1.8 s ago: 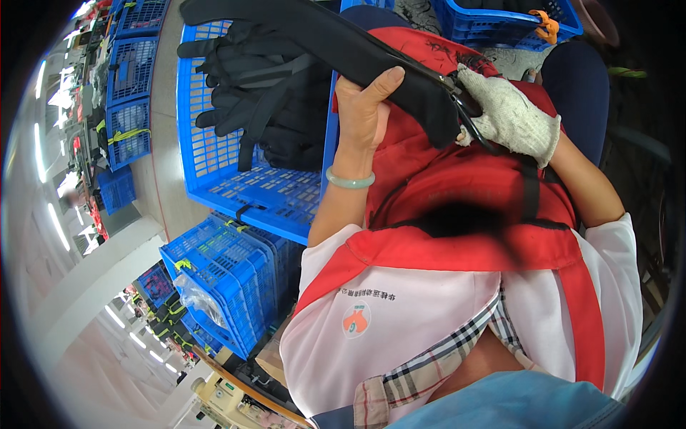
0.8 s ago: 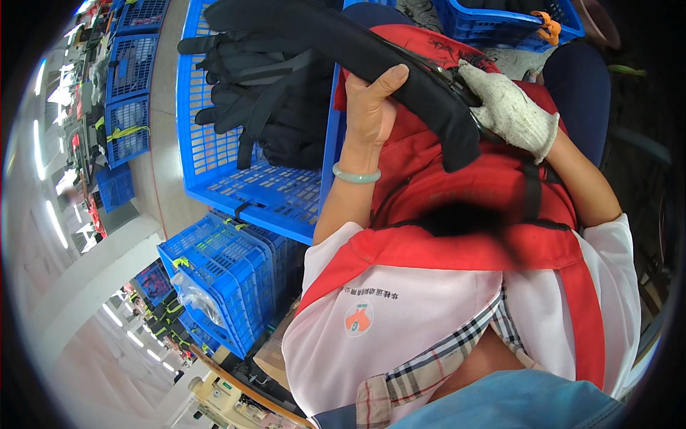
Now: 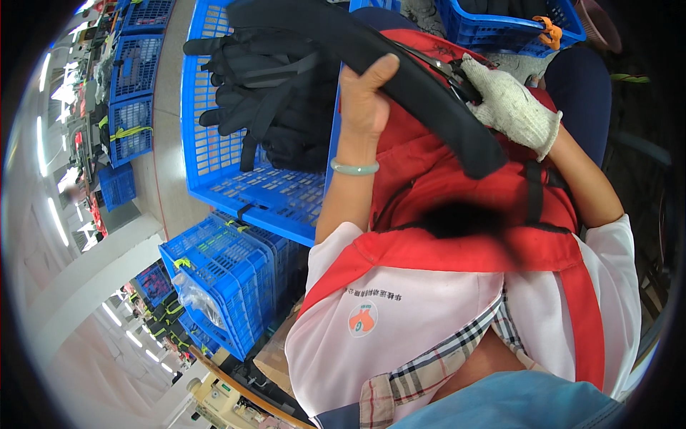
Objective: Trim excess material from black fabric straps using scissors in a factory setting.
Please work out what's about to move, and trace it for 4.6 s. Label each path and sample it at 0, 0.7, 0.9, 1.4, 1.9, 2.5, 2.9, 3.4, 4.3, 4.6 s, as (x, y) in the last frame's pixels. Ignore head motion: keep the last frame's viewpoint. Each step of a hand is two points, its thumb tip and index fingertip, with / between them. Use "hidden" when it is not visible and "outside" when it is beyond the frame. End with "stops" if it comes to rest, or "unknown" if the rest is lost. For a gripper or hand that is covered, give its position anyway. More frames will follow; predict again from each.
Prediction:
black padded fabric strap: (381, 60) (362, 51) (360, 51) (363, 55) (367, 55) (358, 52) (368, 53) (359, 49) (366, 54) (370, 54)
black-handled metal scissors: (452, 77) (463, 89) (458, 90) (453, 91) (453, 90) (452, 86) (452, 81) stops
left hand: (393, 60)/(380, 45) (400, 67)/(385, 49) (404, 69)/(389, 51) (395, 68)/(386, 52) (394, 65)/(384, 49) (379, 59)/(366, 40) (392, 61)/(377, 43) (385, 57)/(369, 40) (393, 64)/(381, 44) (395, 62)/(381, 45)
right hand: (464, 100)/(462, 70) (465, 124)/(476, 101) (455, 123)/(467, 94) (451, 131)/(462, 89) (454, 133)/(464, 94) (448, 117)/(463, 91) (445, 112)/(460, 86) (437, 110)/(452, 80) (439, 116)/(447, 71) (445, 118)/(453, 72)

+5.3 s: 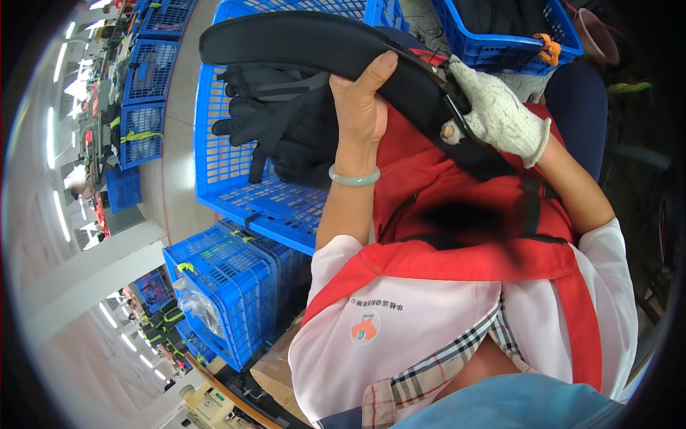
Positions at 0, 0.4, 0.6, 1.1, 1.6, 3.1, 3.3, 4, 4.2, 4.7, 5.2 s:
black padded fabric strap: (386, 70) (387, 73) (391, 74) (395, 66) (399, 56) (411, 36) (418, 30) (432, 35) (441, 34) outside (406, 167)
black-handled metal scissors: (446, 89) (446, 88) (448, 88) (451, 82) (459, 71) (466, 38) (471, 34) (477, 39) (483, 36) (472, 6) (503, 56)
left hand: (394, 58)/(378, 42) (397, 60)/(381, 46) (398, 60)/(382, 45) (409, 60)/(395, 42) (409, 50)/(397, 36) (429, 32)/(417, 17) (436, 27)/(426, 9) (405, 6)/outside outside unknown
right hand: (440, 125)/(450, 68) (440, 117)/(453, 74) (442, 120)/(456, 90) (446, 110)/(448, 64) (449, 101)/(465, 80) (454, 66)/(462, 54) (460, 61)/(467, 49) (468, 74)/(474, 46) (465, 61)/(460, 32) (441, 46)/(433, 15) (486, 82)/(475, 60)

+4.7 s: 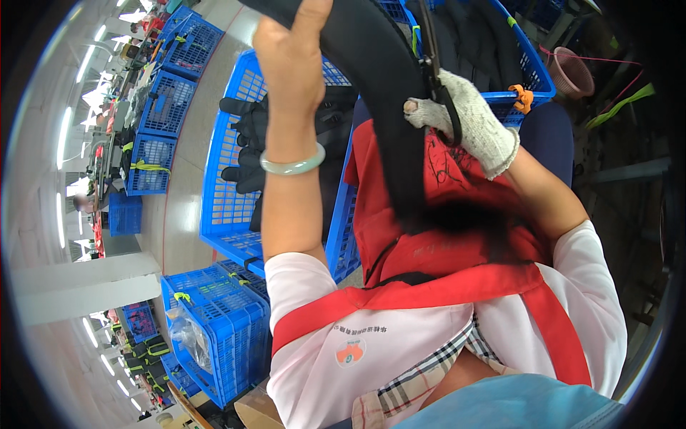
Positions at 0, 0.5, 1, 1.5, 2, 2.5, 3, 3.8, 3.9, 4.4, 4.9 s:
black padded fabric strap: (384, 75) (386, 212) (383, 212) (383, 213) (383, 221) (391, 227) (395, 229) (400, 225) (399, 224) (400, 223) (393, 195)
black-handled metal scissors: (434, 75) (466, 113) (470, 147) (461, 155) (469, 159) (485, 157) (491, 155) (476, 143) (481, 138) (477, 145) (447, 147)
left hand: outside (431, 164)/(430, 160) (426, 143)/(428, 133) (424, 144)/(425, 135) (430, 154)/(432, 147) (445, 170)/(447, 161) (458, 178)/(459, 170) (459, 182)/(456, 178) (458, 180)/(456, 175) (452, 179)/(454, 172) (390, 116)/(395, 110)
right hand: (408, 112)/(407, 86) (450, 136)/(444, 119) (461, 175)/(474, 144) (462, 184)/(473, 155) (472, 183)/(479, 162) (491, 182)/(494, 149) (503, 181)/(495, 140) (502, 147)/(499, 127) (502, 150)/(502, 129) (501, 148)/(501, 134) (446, 185)/(458, 144)

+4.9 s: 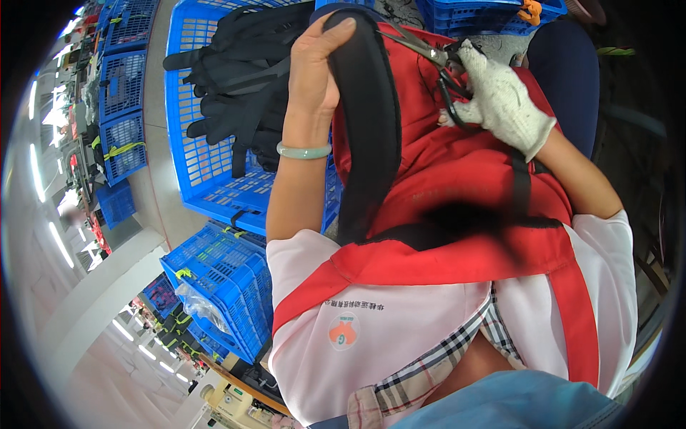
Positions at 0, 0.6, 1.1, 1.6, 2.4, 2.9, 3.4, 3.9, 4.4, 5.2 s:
black padded fabric strap: (375, 131) (377, 131) (378, 133) (379, 133) (379, 137) (376, 133) (370, 128) (379, 131) (402, 132) (412, 136)
black-handled metal scissors: (442, 61) (427, 48) (436, 50) (434, 54) (443, 51) (434, 75) (403, 71) (437, 63) (471, 62) (490, 73)
left hand: (355, 28)/(361, 19) (357, 28)/(356, 18) (361, 30)/(361, 20) (364, 32)/(364, 24) (373, 36)/(372, 27) (358, 36)/(348, 23) (326, 26)/(315, 17) (365, 31)/(352, 23) (408, 27)/(397, 29) (419, 29)/(416, 31)
right hand: (444, 109)/(457, 56) (429, 86)/(443, 51) (434, 85)/(449, 59) (428, 92)/(439, 60) (440, 87)/(457, 43) (426, 119)/(442, 87) (393, 119)/(410, 87) (428, 105)/(445, 83) (468, 100)/(476, 81) (484, 115)/(491, 85)

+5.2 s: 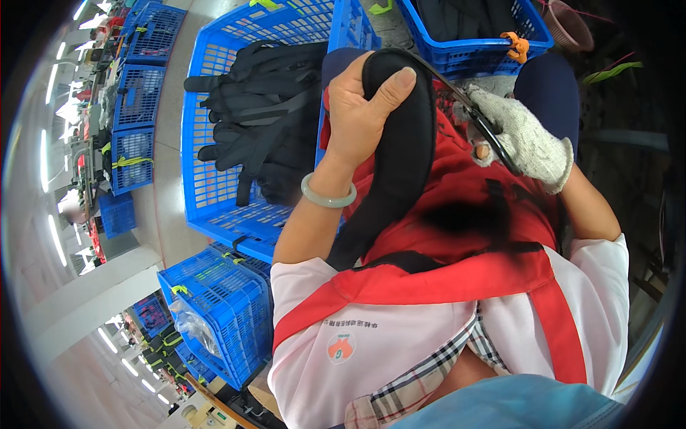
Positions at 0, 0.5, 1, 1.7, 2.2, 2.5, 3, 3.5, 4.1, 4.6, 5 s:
black padded fabric strap: (404, 163) (414, 181) (424, 187) (443, 194) (429, 134) (328, 61) (328, 74) (329, 76) (332, 87) (336, 86) (345, 86)
black-handled metal scissors: (472, 109) (513, 115) (549, 114) (564, 110) (554, 48) (456, 72) (451, 117) (451, 121) (456, 128) (452, 125) (444, 126)
left hand: (411, 75)/(410, 77) (457, 95)/(452, 95) (491, 120)/(489, 108) (525, 148)/(526, 128) (465, 149)/(466, 112) (429, 102)/(421, 76) (388, 80)/(376, 64) (390, 87)/(377, 69) (397, 109)/(378, 84) (397, 116)/(382, 91) (397, 113)/(382, 89)
right hand: (466, 146)/(474, 121) (509, 161)/(508, 122) (551, 172)/(554, 119) (574, 158)/(579, 98) (527, 50)/(508, 43) (436, 107)/(433, 82) (443, 170)/(463, 127) (444, 155)/(458, 139) (451, 167)/(467, 134) (451, 162)/(462, 130) (444, 174)/(455, 124)

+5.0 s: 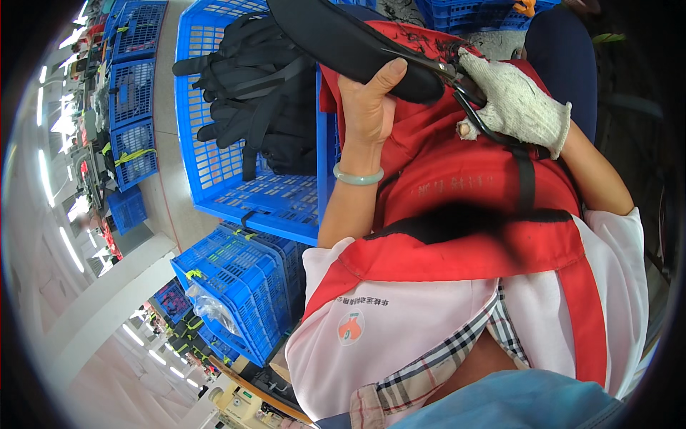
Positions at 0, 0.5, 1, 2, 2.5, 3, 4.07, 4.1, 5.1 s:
black padded fabric strap: (338, 41) (343, 40) (339, 40) (350, 43) (349, 40) stops
left hand: (400, 65)/(381, 41) (376, 57)/(369, 41) (394, 66)/(378, 45) (383, 56)/(371, 38) (394, 60)/(379, 40) stops
right hand: (458, 130)/(466, 76) (457, 116)/(464, 76) (453, 106)/(453, 69) (459, 123)/(461, 66) (457, 105)/(458, 56) (458, 103)/(460, 60) (455, 100)/(457, 54) (456, 99)/(457, 54) (453, 87)/(452, 56)

